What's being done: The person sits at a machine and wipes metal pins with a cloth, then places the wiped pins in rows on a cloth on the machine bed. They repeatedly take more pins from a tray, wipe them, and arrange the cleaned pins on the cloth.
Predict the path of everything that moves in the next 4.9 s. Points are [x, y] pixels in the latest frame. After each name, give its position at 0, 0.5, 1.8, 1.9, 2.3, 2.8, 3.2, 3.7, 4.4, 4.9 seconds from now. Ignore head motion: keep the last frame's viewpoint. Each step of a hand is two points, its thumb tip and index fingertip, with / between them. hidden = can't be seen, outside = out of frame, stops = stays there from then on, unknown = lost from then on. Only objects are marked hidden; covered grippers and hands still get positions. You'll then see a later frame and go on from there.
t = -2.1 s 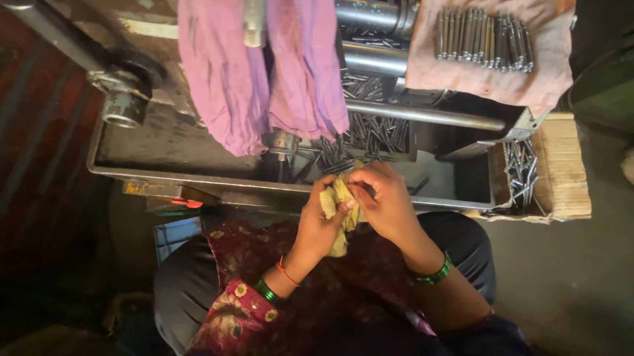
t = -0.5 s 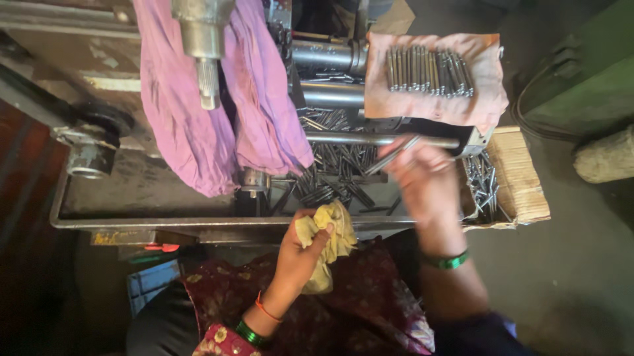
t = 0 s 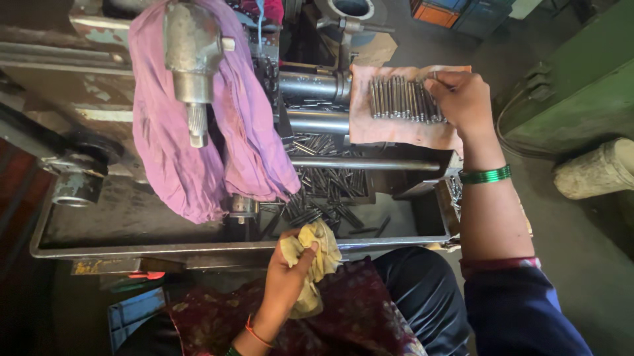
yellow wiping cloth: [312, 257] [308, 257] [298, 255] [298, 255] [295, 253] [295, 253] [287, 254] stops
steel pin: hidden [370, 171] [340, 191] [340, 190] [340, 191] [320, 200] hidden hidden [260, 48] [303, 78]
left hand: [315, 247]/[309, 234] [307, 242]/[304, 230] [291, 237]/[292, 227] [291, 237]/[293, 228] [291, 239]/[289, 230] [285, 238]/[291, 221] [272, 229]/[284, 223] [277, 228]/[285, 224] [277, 230]/[284, 224] [273, 231]/[286, 225]
right hand: [429, 83]/[433, 76] [364, 178]/[357, 177] [338, 194]/[331, 194] [338, 194]/[331, 193] [338, 194]/[331, 194] [329, 198]/[327, 199] [321, 128]/[321, 124] [270, 61]/[274, 66] [263, 60]/[267, 62] [319, 58]/[313, 64]

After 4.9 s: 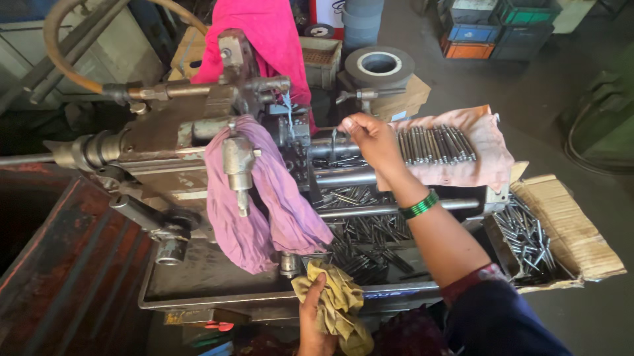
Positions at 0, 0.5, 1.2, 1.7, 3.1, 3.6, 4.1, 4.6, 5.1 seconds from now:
yellow wiping cloth: [336, 300] [333, 301] [336, 301] [332, 303] [333, 308] [326, 317] [329, 316] [328, 311] [324, 286]
steel pin: [334, 141] [309, 134] hidden hidden hidden hidden hidden hidden hidden
steel pin: hidden hidden hidden hidden [415, 235] [393, 248] stops
left hand: [322, 279]/[334, 273] [319, 279]/[331, 275] [323, 280]/[335, 275] [318, 279]/[330, 275] [320, 284]/[330, 277] [309, 299]/[322, 292] [311, 296]/[326, 292] [311, 289]/[326, 286] [309, 280]/[313, 268]
right hand: [345, 123]/[341, 129] [327, 129]/[319, 127] [314, 127]/[296, 124] [358, 126]/[359, 111] [404, 231]/[398, 235] [378, 250]/[380, 246] stops

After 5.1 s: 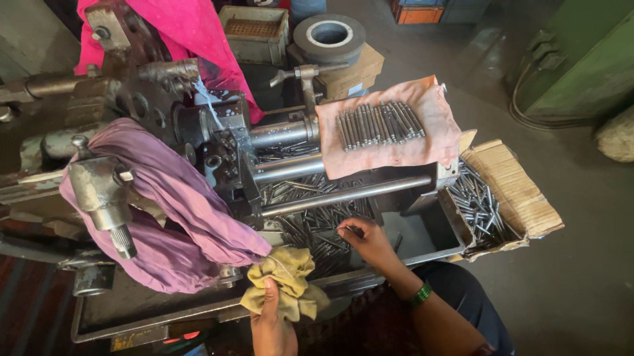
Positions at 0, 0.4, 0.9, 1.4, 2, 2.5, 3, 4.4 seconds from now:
yellow wiping cloth: [284, 283] [290, 282] [294, 290] [302, 295] [304, 294] [304, 294] [300, 294] [297, 294]
left hand: [268, 281]/[272, 266] [261, 283]/[279, 266] [260, 283]/[282, 266] [294, 287]/[271, 260] [297, 287]/[289, 270] [290, 287]/[291, 272] [284, 284]/[287, 272] [281, 283]/[291, 274]

